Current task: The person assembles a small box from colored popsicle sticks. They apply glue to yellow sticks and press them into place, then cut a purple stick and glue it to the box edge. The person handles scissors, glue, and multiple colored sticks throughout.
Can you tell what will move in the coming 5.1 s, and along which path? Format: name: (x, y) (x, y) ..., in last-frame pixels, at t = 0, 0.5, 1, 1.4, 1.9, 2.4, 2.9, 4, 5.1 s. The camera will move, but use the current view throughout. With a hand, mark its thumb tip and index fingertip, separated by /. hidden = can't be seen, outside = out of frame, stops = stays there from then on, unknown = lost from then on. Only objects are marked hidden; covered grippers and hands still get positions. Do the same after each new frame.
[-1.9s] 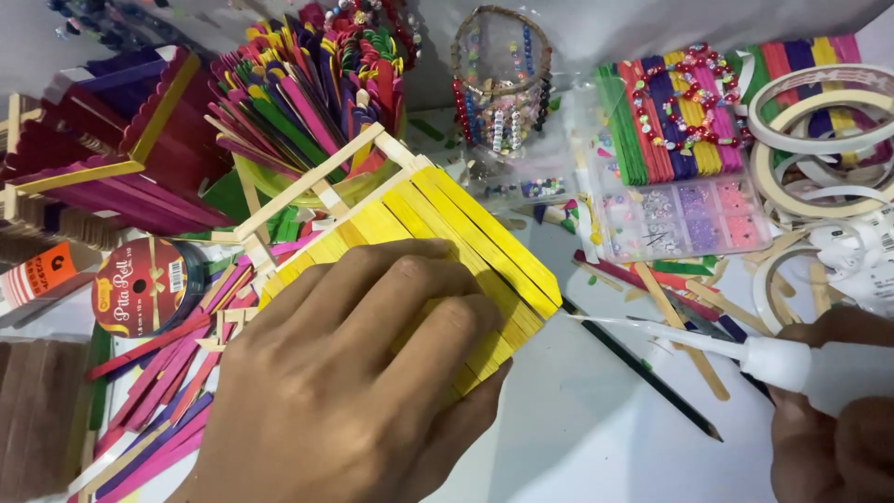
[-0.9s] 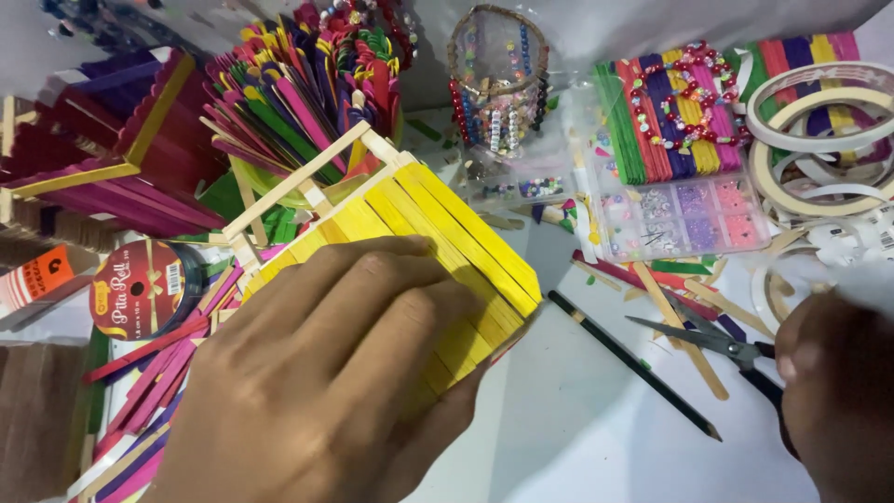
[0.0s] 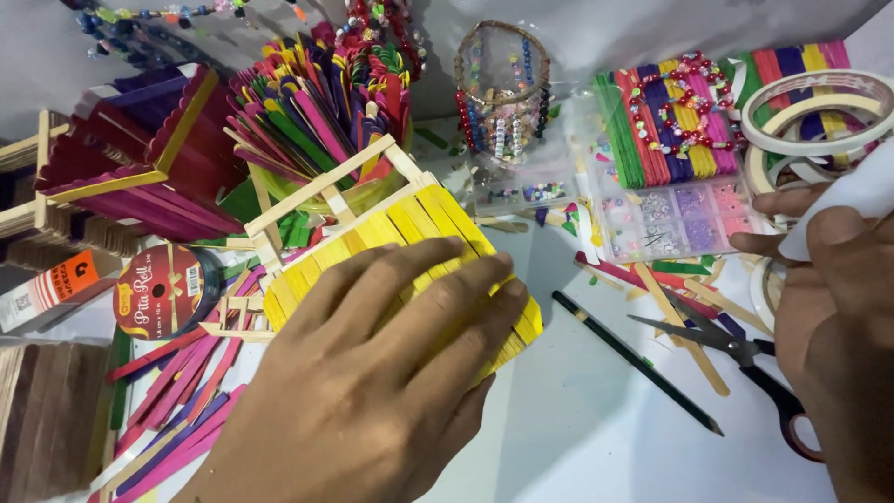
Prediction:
popsicle stick box with yellow wall: (398, 279) (397, 273) (398, 277) (394, 277) (392, 278) (393, 275) (390, 278) (388, 281) (305, 367)
small white glue bottle: (842, 207) (845, 199) (837, 205) (834, 204) (830, 205) (829, 208) (823, 205) (823, 200) (780, 208)
left hand: (493, 359)/(516, 298) (497, 350)/(524, 309) (497, 352)/(519, 322) (504, 363)/(530, 322) (501, 366)/(525, 327) (503, 360)/(524, 332) (494, 367)/(522, 326) (526, 317)/(522, 345) (329, 311)/(318, 345)
right hand: (816, 214)/(794, 187) (808, 217)/(822, 166) (802, 217)/(841, 166) (802, 217)/(840, 168) (795, 217)/(838, 168) (795, 217)/(839, 169) (785, 219)/(834, 185) (783, 213)/(830, 159) (754, 200)/(769, 164)

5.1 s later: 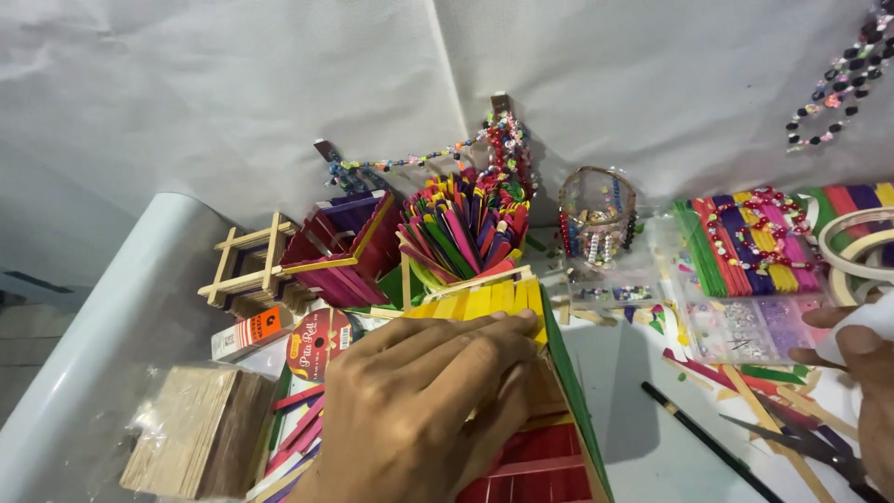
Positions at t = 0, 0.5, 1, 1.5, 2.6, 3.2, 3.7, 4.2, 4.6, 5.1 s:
popsicle stick box with yellow wall: (503, 384) (488, 395) (496, 400) (485, 400) (498, 406) (507, 401) (505, 408) (504, 418) (503, 420) (495, 423)
small white glue bottle: (863, 328) (863, 326) (841, 323) (784, 316) (777, 316) (776, 312) (759, 317) stops
left hand: (516, 354)/(512, 372) (536, 356)/(521, 367) (558, 401)/(557, 413) (558, 426)/(589, 441) (588, 450)/(604, 444) (562, 470)/(608, 440) (606, 428)/(603, 461) (621, 464)/(594, 457) (597, 447)/(573, 459) (588, 430)/(564, 467)
right hand: (838, 319)/(851, 288) (839, 316)/(857, 282) (810, 317)/(835, 287) (758, 329)/(797, 340) (751, 336)/(789, 332) (759, 355)/(804, 293) outside/(688, 463) (678, 502)/(630, 489) outside/(628, 456) (627, 479)/(616, 480)

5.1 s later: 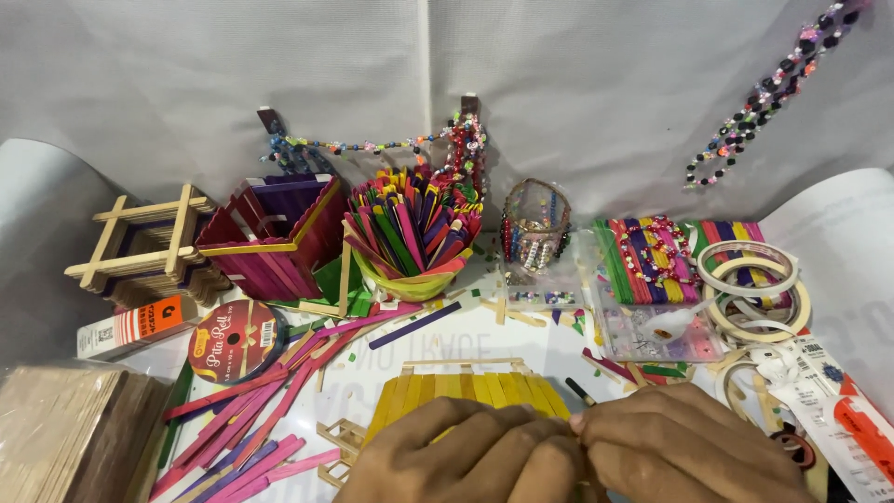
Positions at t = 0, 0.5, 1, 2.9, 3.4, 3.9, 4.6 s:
popsicle stick box with yellow wall: (468, 422) (469, 423) (474, 416) (470, 418) (473, 418) (485, 416) (502, 418)
left hand: (565, 423)/(538, 461) (565, 436)/(542, 447) (548, 437)/(554, 435) (526, 463)/(549, 424) (555, 427)/(553, 435) (575, 444)/(540, 441) (561, 436)/(549, 441)
right hand: (597, 467)/(578, 470) (614, 483)/(577, 473) (647, 486)/(583, 443) (662, 457)/(643, 393) (658, 436)/(643, 384) (664, 431)/(652, 380) (662, 444)/(618, 399)

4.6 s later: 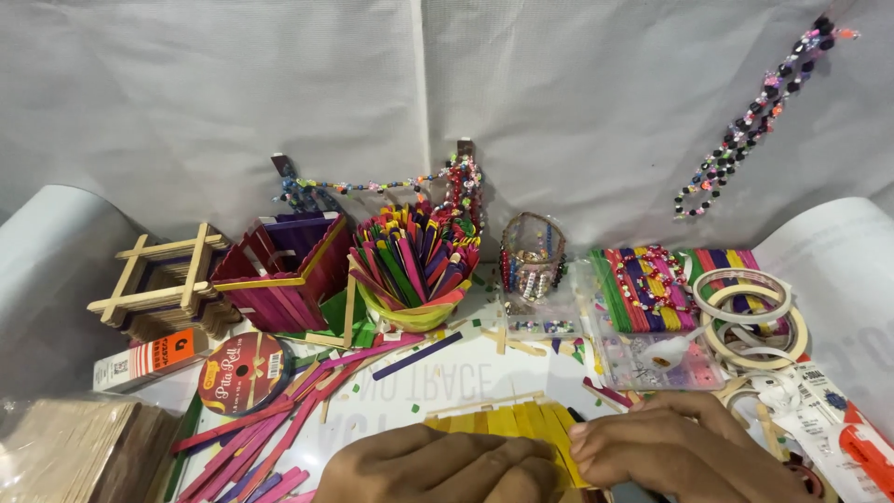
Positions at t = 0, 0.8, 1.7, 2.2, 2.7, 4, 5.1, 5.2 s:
popsicle stick box with yellow wall: (496, 447) (518, 456) outside outside outside (513, 488) stops
left hand: (545, 461)/(534, 466) (534, 488)/(554, 487) (522, 497)/(507, 452) (520, 490)/(511, 410) (491, 440)/(451, 419) outside outside outside
right hand: (658, 474)/(615, 428) outside/(597, 495) outside unknown

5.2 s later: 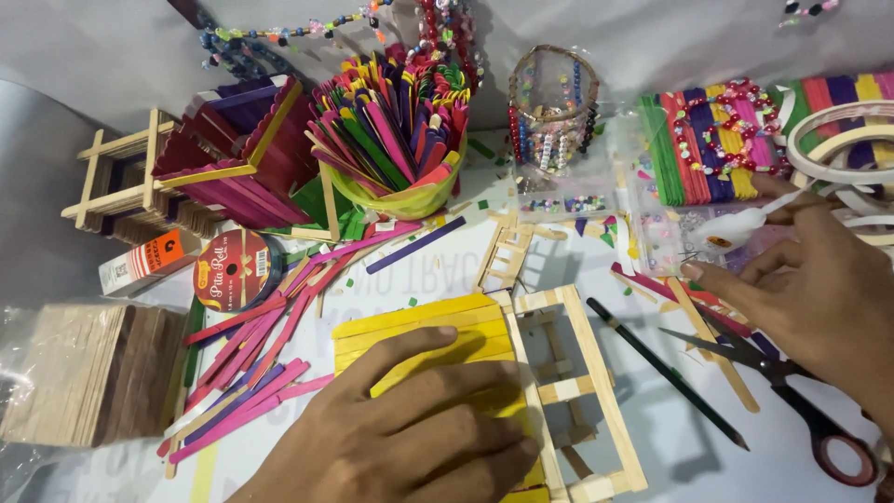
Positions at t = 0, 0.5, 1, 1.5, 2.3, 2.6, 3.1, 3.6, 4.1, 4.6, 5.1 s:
popsicle stick box with yellow wall: (475, 402) (475, 395) (467, 408) (471, 406) (464, 409) (494, 393) (518, 352) (535, 409) (515, 376) (498, 338) (458, 280)
left hand: (523, 451)/(525, 454) (512, 442)/(503, 441) outside/(435, 429) (383, 492)/(389, 492) outside/(430, 432) (424, 472)/(436, 466) outside/(639, 459) outside/(369, 452) outside (398, 445)/(393, 417) (422, 425)/(392, 363)
right hand: (691, 274)/(751, 194) (695, 274)/(759, 181) (709, 291)/(774, 182) (733, 291)/(800, 182) outside/(506, 451) outside/(547, 451) (633, 481)/(701, 338) (692, 402)/(687, 334) (646, 396)/(658, 260) (648, 327)/(636, 252) (716, 264)/(715, 219)

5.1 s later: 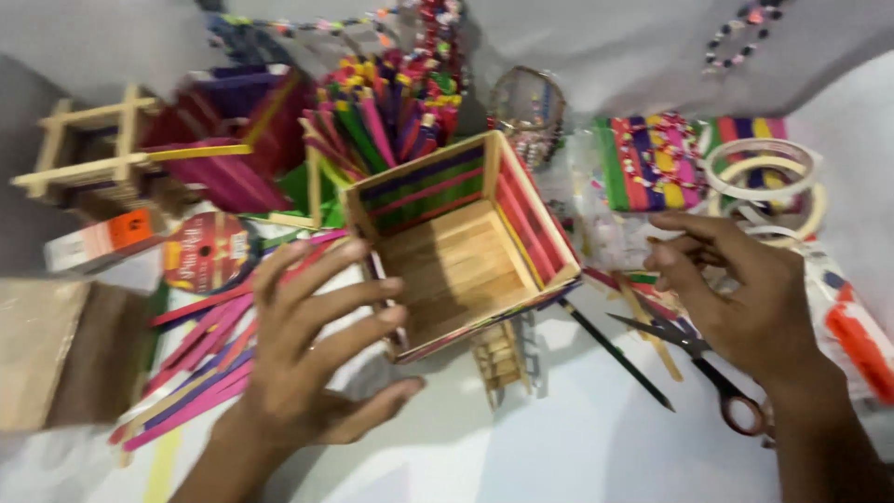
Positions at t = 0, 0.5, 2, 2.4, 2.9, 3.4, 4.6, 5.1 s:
popsicle stick box with yellow wall: (461, 251) (439, 262) (447, 251) (442, 249) (426, 236) (431, 253) (450, 280) (448, 253)
left hand: (424, 377)/(405, 319) (436, 394)/(415, 366) (397, 425)/(381, 363) (398, 423)/(391, 368) (391, 412)/(389, 357) (412, 419)/(410, 366) (320, 326)/(328, 299) (354, 80)/(363, 73)
right hand: (656, 255)/(655, 220) (629, 308)/(637, 298) (634, 305)/(651, 301) (635, 304)/(657, 312) (642, 287)/(655, 295) (648, 288)/(645, 281) (612, 304)/(603, 295) unknown

